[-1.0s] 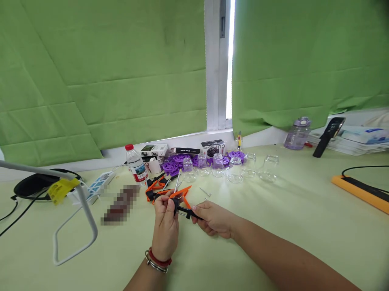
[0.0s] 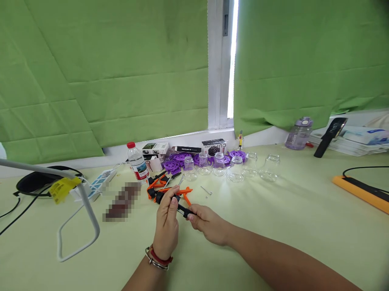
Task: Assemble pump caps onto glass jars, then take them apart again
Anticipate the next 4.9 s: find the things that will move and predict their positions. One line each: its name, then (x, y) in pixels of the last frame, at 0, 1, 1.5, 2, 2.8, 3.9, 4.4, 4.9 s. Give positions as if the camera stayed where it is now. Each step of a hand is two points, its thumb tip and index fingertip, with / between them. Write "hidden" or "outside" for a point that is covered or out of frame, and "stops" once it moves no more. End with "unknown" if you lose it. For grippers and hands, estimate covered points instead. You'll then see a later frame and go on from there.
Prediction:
black pump cap with orange lever: (175, 200) (180, 196) (184, 196) (185, 197) (188, 197) (191, 202) (189, 202) (184, 203)
black plastic nozzle: (187, 213) (190, 210) (194, 214) (200, 216) (203, 220) (204, 225) (202, 226) (191, 223)
left hand: (175, 199)/(179, 189) (175, 199)/(174, 190) (178, 199)/(177, 193) (206, 225)/(184, 190) (209, 230)/(189, 191) (213, 234)/(189, 194) (210, 232)/(189, 194) (205, 229)/(185, 195)
right hand: (186, 216)/(192, 222) (189, 203)/(189, 217) (191, 204)/(190, 218) (193, 204)/(195, 214) (194, 206)/(196, 215) (191, 207)/(194, 220) (189, 208)/(192, 219) (219, 187)/(215, 185)

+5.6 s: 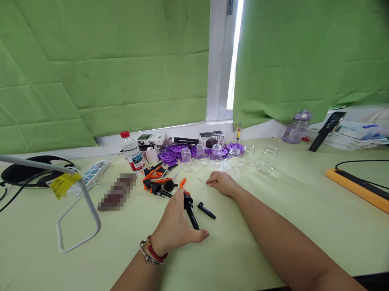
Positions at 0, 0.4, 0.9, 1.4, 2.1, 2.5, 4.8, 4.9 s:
black pump cap with orange lever: (188, 200) (187, 202) (182, 203) stops
left hand: (206, 232)/(191, 196) (205, 232)/(192, 197) (200, 231)/(190, 199) (197, 236)/(188, 206) (200, 241)/(190, 209) (199, 241)/(191, 211) (199, 236)/(190, 207) (199, 236)/(190, 206)
right hand: (210, 184)/(206, 184) (210, 185)/(208, 187) (196, 200)/(194, 202) (192, 210)/(190, 215) (194, 210)/(190, 218) (190, 215)/(189, 218) (197, 225)/(196, 218) (196, 227)/(194, 217)

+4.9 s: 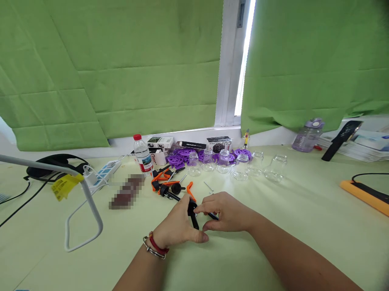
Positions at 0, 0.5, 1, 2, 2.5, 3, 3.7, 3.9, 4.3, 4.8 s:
black pump cap with orange lever: (192, 208) (191, 207) (188, 189) (145, 188) (147, 192) (150, 195) (150, 200) stops
black pump cap with metal rod: (176, 188) (176, 188) (176, 188) (176, 188) (176, 188) (177, 190) (181, 189) (183, 188) (181, 191) (164, 192)
black plastic nozzle: (195, 223) (196, 224) (197, 207) hidden hidden hidden hidden hidden hidden hidden
left hand: (207, 240)/(198, 210) (205, 239)/(198, 204) (206, 244)/(186, 182) (150, 186)/(144, 184) unknown
right hand: (205, 230)/(202, 221) (196, 210)/(204, 233) (197, 213)/(202, 219) (204, 201)/(201, 198) (204, 203)/(203, 204) (193, 198)/(188, 188) (189, 187)/(190, 190) (193, 188)/(194, 189) (192, 193)/(194, 194) (186, 205)/(183, 197)

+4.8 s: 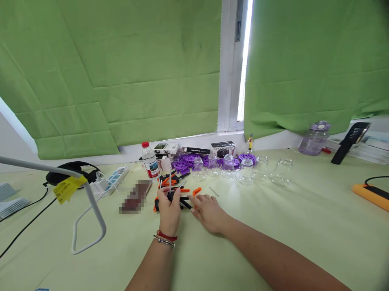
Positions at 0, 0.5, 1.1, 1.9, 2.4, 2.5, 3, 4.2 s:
black pump cap with metal rod: (171, 196) (175, 197) (196, 208) (196, 207) (198, 211) (199, 212) (202, 217) (195, 204)
orange plastic lever: (196, 192) (197, 188) (220, 180) (209, 195) (205, 205) (204, 208) (205, 213) (195, 197)
thin metal pin: (214, 192) (214, 192) (214, 192) (214, 192) (214, 192) (214, 192) (214, 192) (220, 182)
left hand: (179, 190)/(173, 189) (184, 194)/(174, 191) (207, 211)/(204, 204) (208, 212)/(201, 199) (212, 217)/(208, 207) (213, 220)/(208, 209) (202, 207)/(211, 206) (192, 193)/(198, 189)
right hand: (193, 209)/(190, 201) (202, 199)/(200, 199) (227, 185)/(224, 188) (221, 200)/(216, 200) (219, 209)/(214, 204) (217, 212)/(212, 206) (216, 217)/(210, 211) (227, 183)/(226, 186)

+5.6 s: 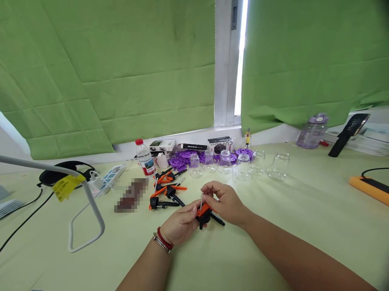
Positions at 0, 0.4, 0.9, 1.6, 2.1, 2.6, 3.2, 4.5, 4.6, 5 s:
black pump cap with metal rod: (204, 217) (203, 221) (200, 219) (199, 212) (197, 208) (185, 199) stops
black plastic nozzle: (218, 219) (218, 219) (218, 219) (218, 219) (218, 219) (211, 214) (208, 205) (195, 205) stops
orange plastic lever: (204, 209) (207, 212) (197, 212) (200, 201) (201, 199) (185, 189) (188, 190) stops
left hand: (198, 206)/(210, 203) (198, 209)/(211, 211) (196, 205)/(205, 205) (192, 198)/(205, 197) (199, 200)/(203, 198) (186, 190)/(187, 192) (187, 191)/(187, 192) (184, 190)/(185, 191) stops
right hand: (204, 197)/(202, 193) (204, 201)/(208, 201) (201, 214)/(195, 216) (204, 212)/(195, 213) (200, 207)/(200, 196) (215, 223)/(220, 218) (211, 209)/(211, 208) (199, 209)/(198, 214) stops

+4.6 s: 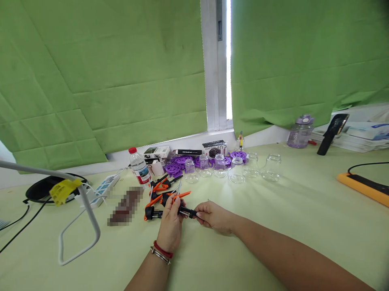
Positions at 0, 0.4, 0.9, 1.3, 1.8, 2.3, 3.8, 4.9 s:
black pump cap with metal rod: (179, 208) (178, 208) (175, 207) (176, 206) (179, 205) (181, 205) (175, 195) (184, 198)
black plastic nozzle: (191, 213) (189, 214) (189, 216) (192, 215) (195, 210) (195, 210) (191, 208) (201, 215)
orange plastic lever: (182, 196) (184, 195) (183, 197) (183, 198) (184, 196) (184, 196) (173, 193) (182, 194)
left hand: (179, 197)/(180, 197) (178, 197)/(179, 197) (181, 198)/(179, 191) (186, 201)/(181, 196) (188, 209)/(183, 194) (190, 209)/(184, 194) (176, 201)/(174, 190) (208, 222)/(186, 193)
right hand: (195, 216)/(194, 221) (194, 217)/(194, 222) (193, 218)/(193, 224) (194, 218)/(196, 225) (199, 211)/(199, 218) (198, 210)/(199, 219) (192, 211)/(194, 213) (194, 211)/(194, 217)

